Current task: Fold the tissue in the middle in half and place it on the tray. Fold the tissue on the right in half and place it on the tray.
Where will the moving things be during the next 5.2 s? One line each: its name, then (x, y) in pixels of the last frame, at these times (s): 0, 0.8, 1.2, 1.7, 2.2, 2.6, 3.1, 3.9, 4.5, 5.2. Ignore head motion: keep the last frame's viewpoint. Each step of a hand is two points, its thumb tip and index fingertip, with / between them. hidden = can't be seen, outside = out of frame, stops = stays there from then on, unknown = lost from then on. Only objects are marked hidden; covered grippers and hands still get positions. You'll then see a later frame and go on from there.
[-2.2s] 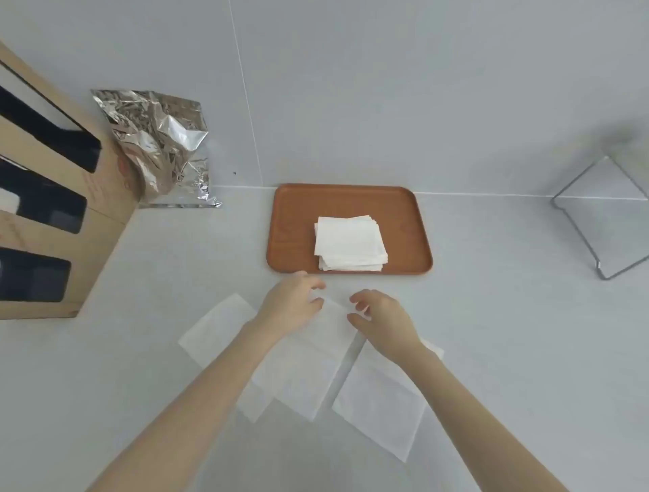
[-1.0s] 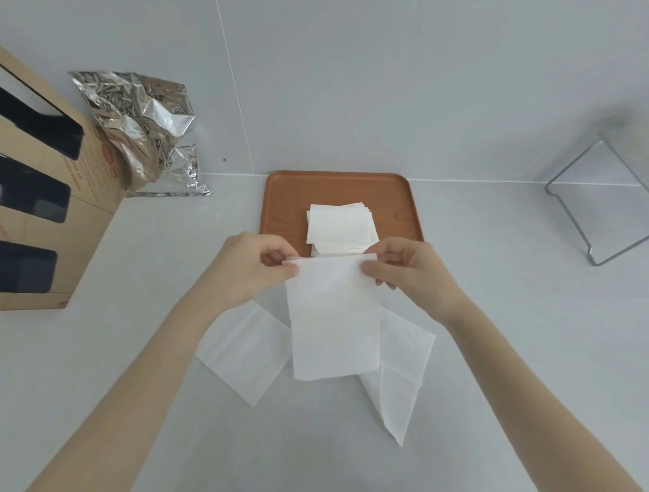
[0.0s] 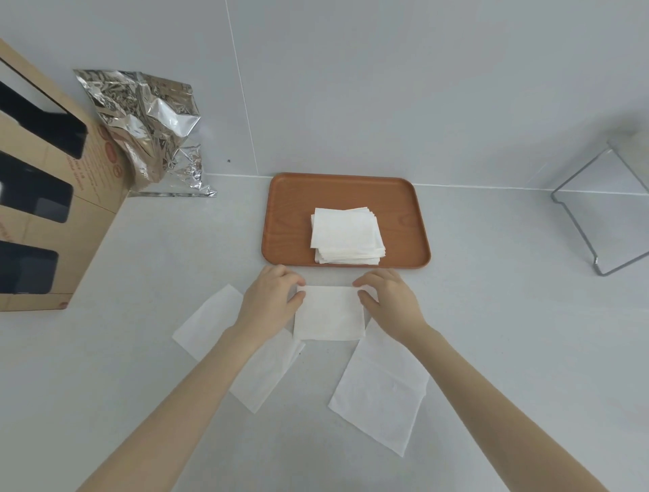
white tissue: (330, 313) (346, 231) (344, 228) (348, 229) (348, 229) (348, 229) (348, 229) (348, 229) (348, 229) hidden
white tissue: (381, 391) (381, 391) (381, 391) (381, 391) (378, 377) (357, 278) (345, 326) (342, 323) (349, 312) (343, 229)
left hand: (301, 288)/(302, 281) (315, 211)/(319, 208) (318, 217)/(316, 209) (373, 279)/(377, 271) (377, 310)/(377, 312) (342, 252)/(348, 238) (322, 345)/(330, 348) (321, 328)/(321, 323) (321, 310)/(325, 317) (321, 201)/(324, 205)
right hand: (365, 289)/(355, 282) (375, 215)/(372, 213) (370, 217)/(368, 215) (413, 289)/(409, 288) (436, 344)/(430, 346) (410, 260)/(410, 250) (388, 348)/(384, 351) (376, 327)/(371, 322) (383, 312)/(379, 317) (370, 207)/(366, 210)

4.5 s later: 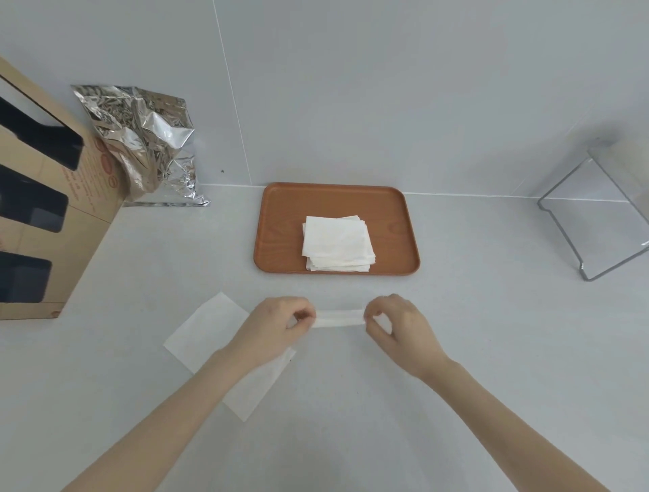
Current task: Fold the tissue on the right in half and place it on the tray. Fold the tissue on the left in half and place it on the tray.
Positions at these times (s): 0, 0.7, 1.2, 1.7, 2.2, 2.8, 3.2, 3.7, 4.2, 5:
white tissue: (339, 319) (333, 235) stops
white tissue: (216, 343) (216, 343) (216, 343) (228, 338) (240, 338) (330, 322) (333, 347) (325, 326) (324, 327) (339, 243)
left hand: (310, 317)/(314, 322) (312, 210)/(315, 214) (296, 226)/(295, 213) (266, 364)/(258, 353) (251, 411)/(249, 401) (309, 336)/(314, 336) (308, 334)/(310, 337) (301, 316)/(302, 289) (295, 359)/(291, 362) (319, 233)/(321, 238)
right hand: (371, 317)/(368, 323) (360, 215)/(355, 218) (352, 220)/(352, 209) (289, 344)/(283, 342) (300, 348)/(302, 357) (370, 328)/(367, 331) (372, 334)/(369, 342) (360, 310)/(355, 296) (357, 361)/(357, 361) (369, 226)/(364, 228)

